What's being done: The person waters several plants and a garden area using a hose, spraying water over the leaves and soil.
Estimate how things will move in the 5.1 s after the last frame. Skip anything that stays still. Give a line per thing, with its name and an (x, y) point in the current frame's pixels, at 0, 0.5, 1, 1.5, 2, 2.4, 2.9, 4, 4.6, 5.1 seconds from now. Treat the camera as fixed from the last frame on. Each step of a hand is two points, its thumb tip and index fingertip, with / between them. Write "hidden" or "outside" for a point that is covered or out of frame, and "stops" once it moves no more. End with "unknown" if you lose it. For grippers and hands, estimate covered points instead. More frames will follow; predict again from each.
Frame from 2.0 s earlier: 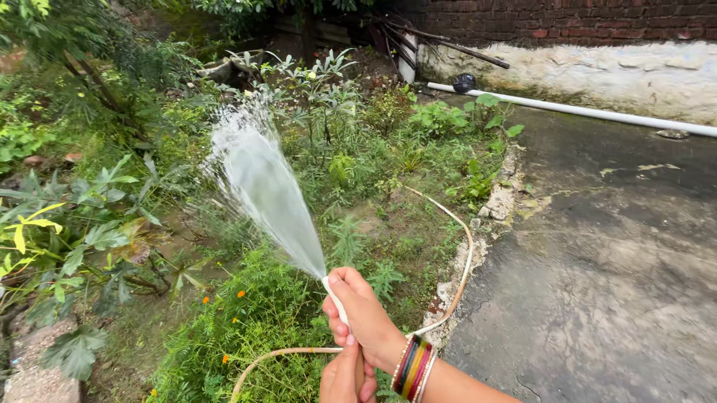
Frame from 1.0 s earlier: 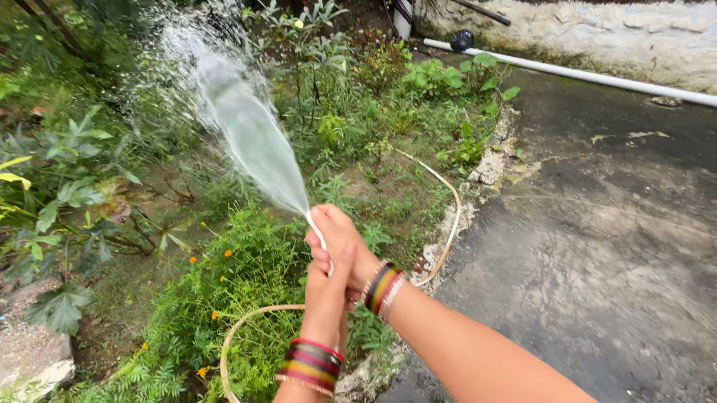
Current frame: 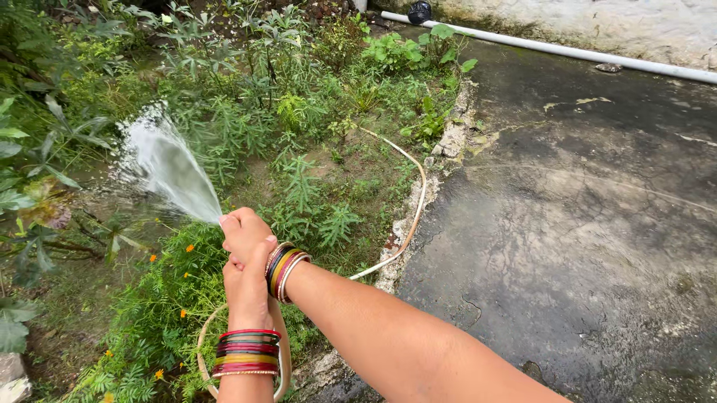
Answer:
white and tan garden hose: (278, 325) (272, 322) (268, 314) (272, 306) (287, 296) (280, 297) (252, 301) (161, 337) (181, 349) (189, 345)
left hand: (269, 239)/(265, 238) (271, 244)/(273, 251) (215, 255)/(161, 232) (213, 258)/(169, 235) (229, 264)/(201, 258) (227, 263)/(197, 248) (186, 238)/(148, 228) (83, 277)/(39, 273) (63, 314)/(12, 316) (78, 316)/(26, 316)
right hand: (224, 218)/(228, 223) (252, 216)/(251, 223) (244, 224)/(243, 228) (243, 226)/(239, 231) (271, 218)/(266, 221) (273, 213)/(269, 219) (243, 216)/(240, 218) (100, 257)/(107, 264) (104, 299)/(112, 306) (113, 299)/(122, 306)

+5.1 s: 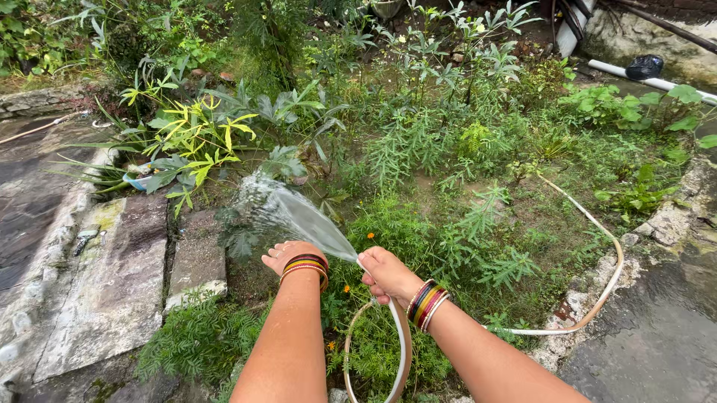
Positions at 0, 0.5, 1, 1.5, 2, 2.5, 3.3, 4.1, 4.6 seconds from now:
white and tan garden hose: (401, 325) (395, 329) (388, 336) (401, 337) (421, 341) (458, 344) (534, 349) (560, 353) (501, 346)
left hand: (313, 257)/(282, 241) (303, 270)/(273, 261) (294, 277)/(263, 270) (309, 269)/(278, 257) (341, 258)/(316, 240) (385, 255)/(360, 231) (454, 256)/(432, 230) (465, 258)/(443, 231) (410, 259)/(389, 236)
right hand: (360, 256)/(360, 265) (345, 266)/(347, 275) (335, 269)/(337, 279) (355, 264)/(357, 272) (389, 260)/(388, 269) (437, 259)/(432, 267) (528, 261)/(521, 268) (562, 267)/(552, 272) (490, 259)/(483, 266)

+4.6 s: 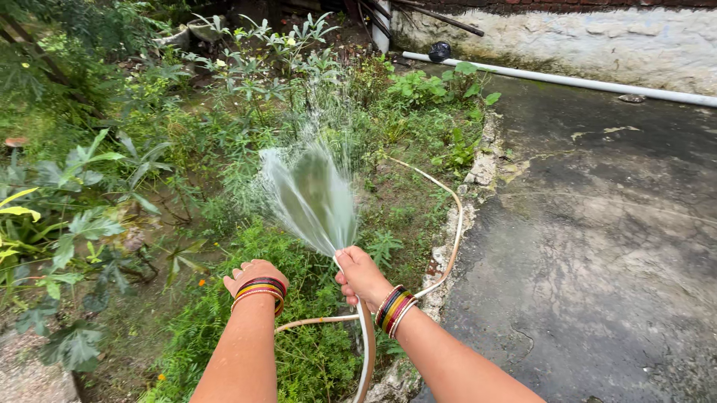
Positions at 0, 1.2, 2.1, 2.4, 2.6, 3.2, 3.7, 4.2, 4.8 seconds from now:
white and tan garden hose: (366, 327) (364, 336) (364, 331) (349, 334) (333, 341) (356, 340) (326, 343) (344, 337) (314, 345)
left hand: (275, 278)/(250, 263) (277, 280)/(256, 264) (261, 283)/(237, 268) (259, 282)/(235, 268) (251, 285)/(228, 272) (256, 285)/(236, 274) (243, 289)/(226, 282) (247, 291)/(231, 284) (229, 296)/(210, 289)
right hand: (337, 254)/(335, 262) (340, 260)/(337, 264) (345, 257)/(341, 264) (323, 260)/(319, 268) (298, 266)/(298, 274) (334, 261)/(330, 269) (290, 270)/(289, 277) (323, 261)/(320, 269) (280, 266)/(279, 274)

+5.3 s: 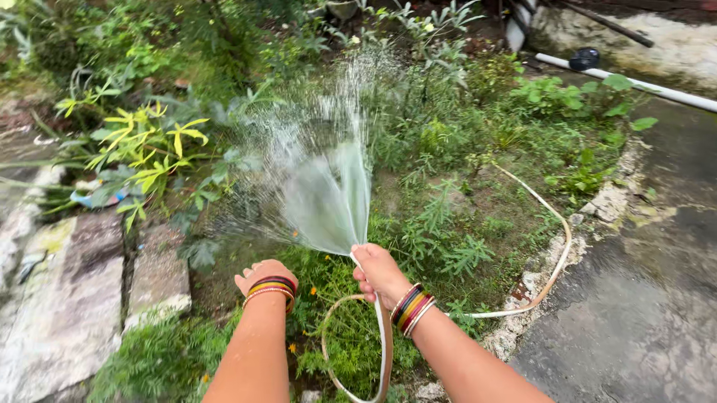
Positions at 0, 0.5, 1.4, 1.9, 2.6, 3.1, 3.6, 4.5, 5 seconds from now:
white and tan garden hose: (384, 325) (393, 338) (339, 355) (331, 362) (319, 360) (331, 358) (364, 350) (389, 327) (390, 340)
left hand: (285, 277)/(263, 267) (273, 304)/(244, 294) (229, 332)/(201, 329) (223, 327)/(201, 321) (209, 339)/(181, 333) (221, 337)/(195, 331) (258, 323)/(231, 315) (283, 304)/(262, 293) (293, 313)/(281, 303)
right hand: (353, 249)/(350, 259) (352, 261)/(350, 270) (288, 286)/(289, 295) (274, 300)/(280, 310) (260, 299)/(262, 308) (278, 292)/(282, 302) (318, 284)/(318, 292) (356, 259)/(353, 266) (358, 258)/(356, 266)

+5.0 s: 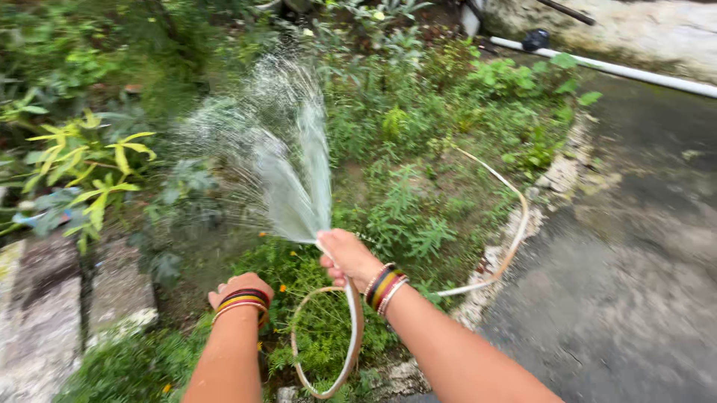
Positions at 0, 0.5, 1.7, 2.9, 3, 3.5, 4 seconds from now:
white and tan garden hose: (355, 310) (347, 331) (420, 338) (467, 315) (471, 316) (431, 327) (424, 305)
left hand: (262, 297)/(250, 289) (272, 298)/(262, 295) (343, 296)/(334, 293) (368, 288)/(355, 288) (361, 289)/(351, 289) (384, 300)/(374, 295) (417, 279)/(422, 303)
right hand: (319, 236)/(319, 244) (322, 246)/(319, 256) (404, 249)/(398, 259) (454, 225)/(443, 233) (453, 227)/(443, 235) (412, 239)/(406, 246) (409, 208)/(403, 216)

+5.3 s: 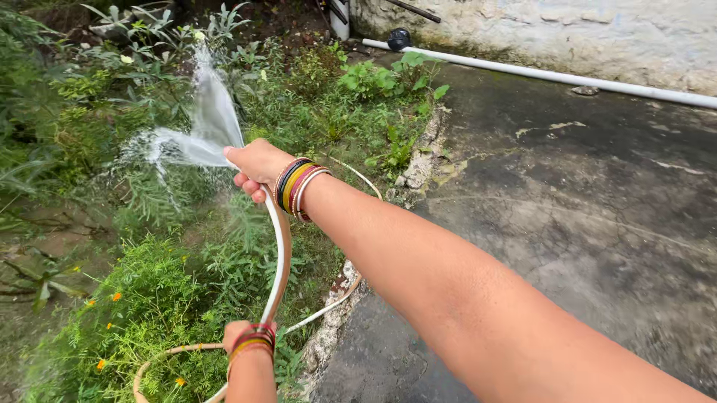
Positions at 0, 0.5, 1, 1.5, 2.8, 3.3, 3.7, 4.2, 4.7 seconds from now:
white and tan garden hose: (282, 246) (305, 174) (297, 151) (275, 115) (392, 139) (444, 95) (448, 110) (432, 127) (414, 126)
left hand: (246, 306)/(258, 320) (182, 219)/(211, 214) (170, 201)/(196, 189) (133, 177)/(165, 159) (414, 215)/(413, 206) (448, 138)/(459, 143) (352, 52)/(348, 76) (363, 75)/(371, 80) (373, 85)/(362, 79)
right hand: (224, 150)/(230, 166) (325, 63)/(322, 76) (342, 67)/(341, 76) (326, 62)/(331, 66) (323, 46)/(329, 54) (359, 16)/(363, 31) (372, 51)/(376, 66) (364, 56)/(359, 66) (338, 70)/(334, 86)

